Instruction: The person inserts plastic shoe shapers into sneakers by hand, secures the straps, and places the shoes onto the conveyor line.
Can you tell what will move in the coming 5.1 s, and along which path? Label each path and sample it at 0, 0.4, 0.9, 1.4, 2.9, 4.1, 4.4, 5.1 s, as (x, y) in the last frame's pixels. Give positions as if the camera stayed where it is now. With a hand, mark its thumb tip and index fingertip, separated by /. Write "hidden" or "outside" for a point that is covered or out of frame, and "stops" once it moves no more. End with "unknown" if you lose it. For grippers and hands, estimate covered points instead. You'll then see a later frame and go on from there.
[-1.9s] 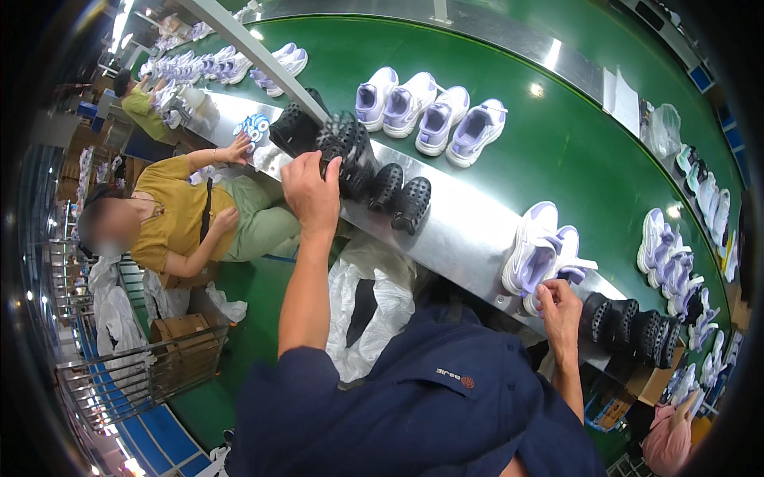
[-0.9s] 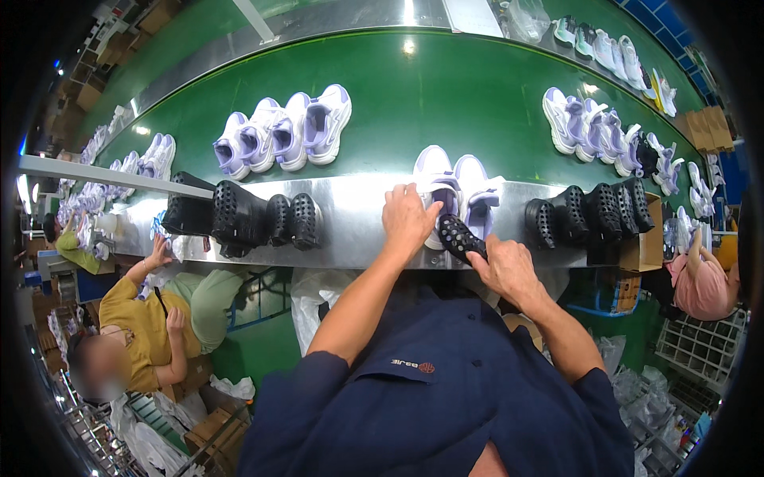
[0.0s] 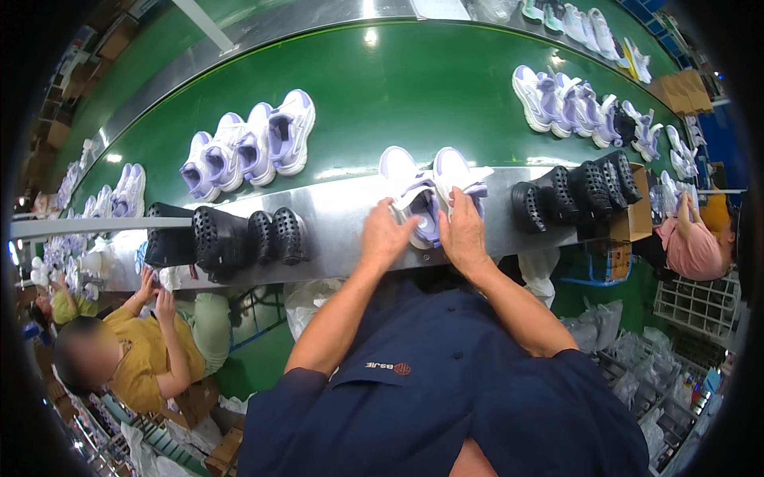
white and lavender sneaker: (408, 193) (408, 196) (405, 191) (410, 192) (403, 217) (397, 194) stops
white and lavender sneaker: (457, 185) (457, 185) (457, 185) (457, 185) (457, 185) (457, 185) (457, 185) (478, 198)
left hand: (415, 216)/(392, 197) (393, 225)/(382, 204) (392, 216)/(379, 205) (399, 210)/(400, 195) (357, 230)/(360, 200) (370, 232)/(361, 215) (385, 217)/(374, 212) (459, 219)/(454, 210)
right hand: (436, 212)/(446, 189) (419, 208)/(430, 195) (413, 202)/(412, 185) (421, 203)/(413, 183) (425, 250)/(426, 243) (414, 209)/(420, 201) (401, 214)/(400, 202) (449, 227)/(457, 231)

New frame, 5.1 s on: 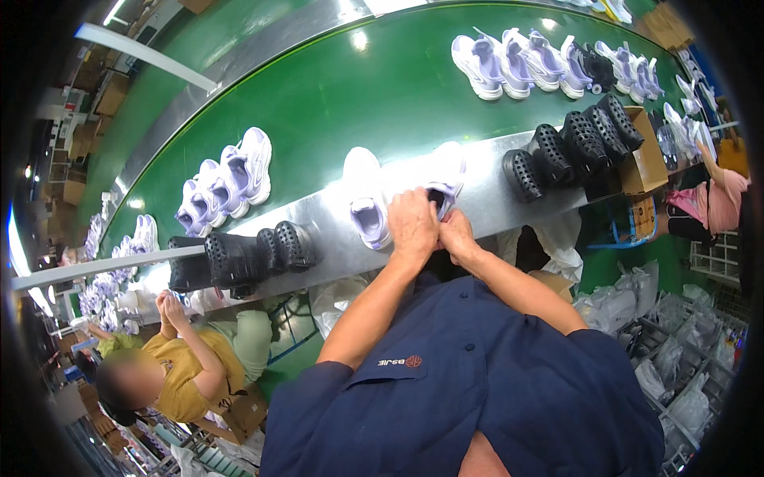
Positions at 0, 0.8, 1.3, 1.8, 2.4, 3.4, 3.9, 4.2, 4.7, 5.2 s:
white and lavender sneaker: (365, 197) (365, 197) (365, 197) (365, 197) (365, 197) (365, 197) (365, 197) (370, 186) (297, 152) (272, 162)
white and lavender sneaker: (444, 181) (443, 178) (444, 182) (447, 202) (442, 192) (447, 194) (441, 192) (405, 179) (332, 139) (309, 142)
white and lavender sneaker: (476, 67) (476, 67) (476, 67) (476, 67) (476, 67) (476, 67) (476, 67) (476, 67) (476, 67) (439, 93)
white and lavender sneaker: (509, 67) (509, 67) (509, 67) (509, 67) (509, 67) (509, 67) (509, 67) (509, 67) (509, 67) (473, 90)
left hand: (433, 207)/(426, 199) (452, 202)/(433, 208) (441, 209)/(427, 218) (436, 207)/(436, 217) (430, 209)/(433, 215) (436, 213)/(433, 213) (424, 226)/(420, 214) (395, 236)/(402, 212) (338, 174)/(327, 165) (380, 193)/(373, 182)
right hand: (432, 217)/(444, 219) (435, 216)/(444, 218) (439, 223)/(442, 228) (433, 167)/(438, 179) (450, 211)/(452, 218) (464, 218)/(462, 200) (456, 211)/(463, 207) (427, 197)/(431, 194) (471, 122)/(471, 88) (451, 123)/(457, 116)

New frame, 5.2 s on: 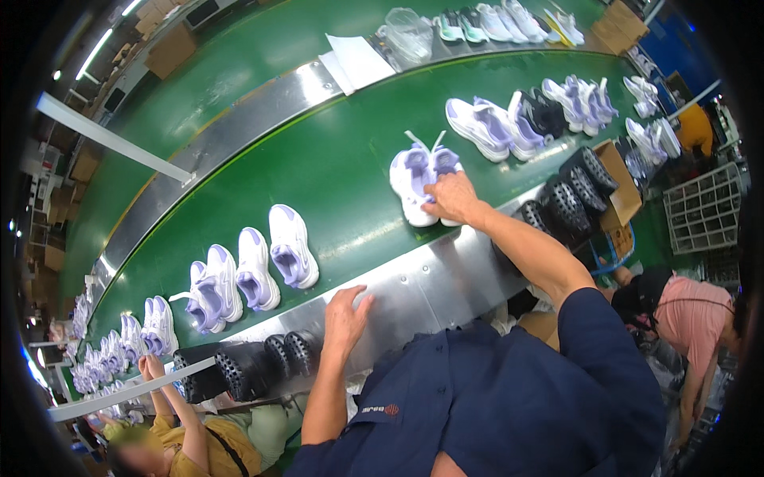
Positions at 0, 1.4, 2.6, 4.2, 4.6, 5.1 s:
white and lavender sneaker: (413, 185) (400, 290) (394, 276) (414, 260) (417, 273) (400, 273)
white and lavender sneaker: (448, 179) (443, 269) (453, 246) (451, 268) stops
black perforated shoe shaper: hidden (465, 277) (464, 251) (459, 271) (459, 271) hidden
black perforated shoe shaper: hidden hidden hidden (454, 313) (450, 295) (424, 283)
left hand: (368, 298)/(359, 287) (438, 260)/(434, 258) (442, 291)/(420, 274) (433, 282)/(431, 277) (420, 262)/(414, 253) (410, 267)/(411, 262)
right hand: (427, 209)/(431, 199) (473, 282)/(488, 281) (464, 258)/(475, 249) (456, 326)/(467, 308) (462, 303)/(479, 293) (422, 305)/(429, 285)

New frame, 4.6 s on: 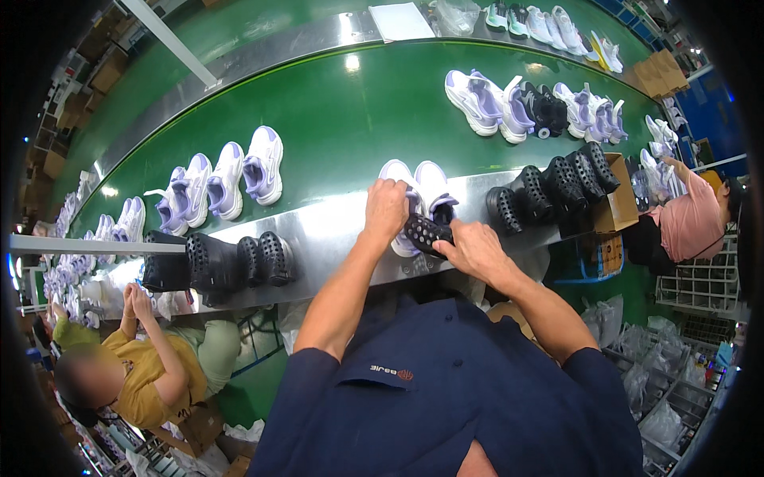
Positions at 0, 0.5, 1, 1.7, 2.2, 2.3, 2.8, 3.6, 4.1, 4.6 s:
white and lavender sneaker: (400, 207) (384, 204) (387, 207) (390, 207) (384, 212) (389, 211) (381, 207) (288, 167) stops
white and lavender sneaker: (436, 197) (436, 197) (436, 197) (439, 202) (419, 203) (421, 200) (415, 204) (323, 146) stops
white and lavender sneaker: (473, 101) (473, 101) (473, 101) (473, 101) (473, 101) (473, 101) (473, 101) (473, 101) (438, 130) (415, 225)
white and lavender sneaker: (511, 111) (511, 111) (511, 111) (511, 111) (511, 111) (511, 111) (511, 111) (489, 109) (475, 122) (455, 191)
black perforated shoe shaper: (443, 213) hidden hidden hidden (416, 216) (421, 212) (410, 204) hidden hidden hidden
black perforated shoe shaper: (429, 235) (405, 222) (396, 212) (394, 212) (387, 231) (390, 229) (379, 219) hidden hidden hidden
left hand: (406, 199)/(402, 189) (395, 201)/(397, 197) (394, 225)/(372, 193) (395, 241)/(379, 214) (424, 262)/(421, 244) (423, 260)/(422, 244) (401, 249)/(399, 239) (340, 226)/(337, 219) (404, 186)/(396, 175) (440, 187)/(420, 174)
right hand: (439, 246)/(458, 242) (397, 244)/(409, 226) (402, 222)/(418, 216) (440, 219)/(450, 215) (430, 223)/(441, 207) (426, 221)/(438, 208) (426, 225)/(435, 223) (493, 126)/(499, 127) (465, 146)/(466, 146) (430, 234)/(433, 232)

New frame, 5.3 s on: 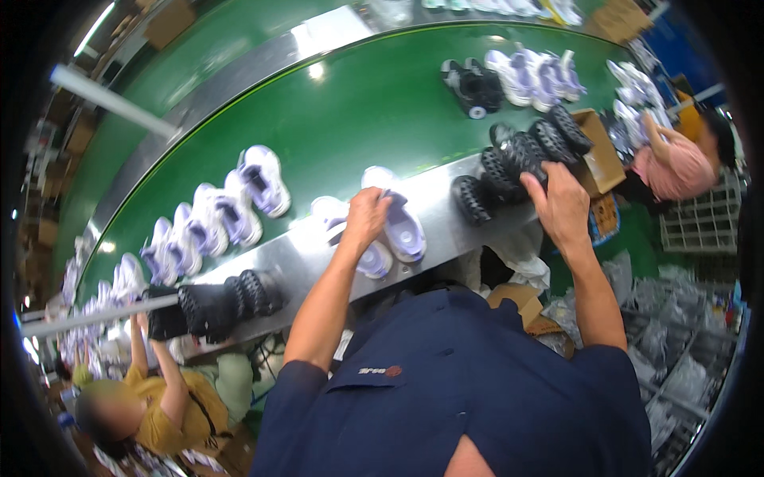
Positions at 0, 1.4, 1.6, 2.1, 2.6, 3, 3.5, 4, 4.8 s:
white and lavender sneaker: (352, 238) (352, 238) (352, 238) (357, 234) (377, 215) (377, 215) (377, 215) (379, 209) (366, 218)
white and lavender sneaker: (396, 215) (416, 206) (414, 206) (407, 211) (414, 213) (419, 200) stops
black perforated shoe shaper: (521, 155) (428, 216) (423, 208) (415, 216) hidden hidden hidden hidden hidden
black perforated shoe shaper: hidden hidden hidden (197, 308) (200, 296) (217, 293) (383, 277) (410, 249) (378, 227)
left hand: (390, 200)/(386, 197) (422, 212)/(410, 180) (423, 220)/(400, 187) (376, 255)/(352, 241) (221, 305)/(209, 310) (226, 298)/(207, 306) (361, 241)/(362, 233) (373, 214)/(359, 202) (360, 220)/(362, 213)
right hand: (518, 183)/(537, 180) (436, 221)/(444, 200) (434, 216)/(442, 204) (425, 217)/(433, 207) (434, 237)/(440, 236) (372, 240)/(376, 232) (387, 285)/(391, 277) (422, 260)/(440, 251) (389, 234)/(394, 214)

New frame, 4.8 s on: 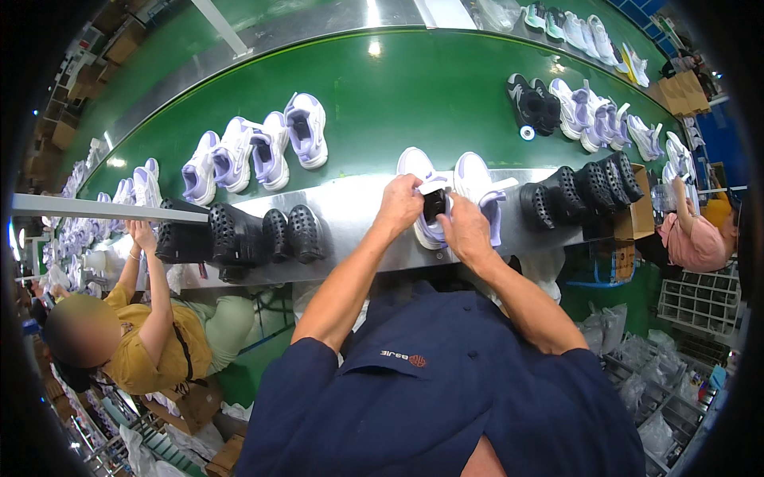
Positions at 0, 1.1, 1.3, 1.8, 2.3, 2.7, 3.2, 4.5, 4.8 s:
white and lavender sneaker: (423, 193) (423, 198) (425, 201) (431, 195) (423, 189) (412, 187) (430, 212) (424, 230) (430, 234)
left hand: (418, 193)/(421, 186) (404, 209)/(402, 194) (408, 214)/(405, 197) (419, 210)/(423, 202) (421, 225)/(423, 216) (411, 228)/(411, 224) (414, 238)/(426, 227) (382, 231)/(395, 197) (385, 228)/(407, 196)
right hand: (443, 216)/(454, 197) (440, 201)/(432, 193) (439, 207)/(429, 205) (457, 190)/(455, 196) (444, 194)/(441, 201) (439, 191)/(438, 204) (451, 206)/(448, 204) (442, 236)/(441, 231) (438, 236)/(440, 233)

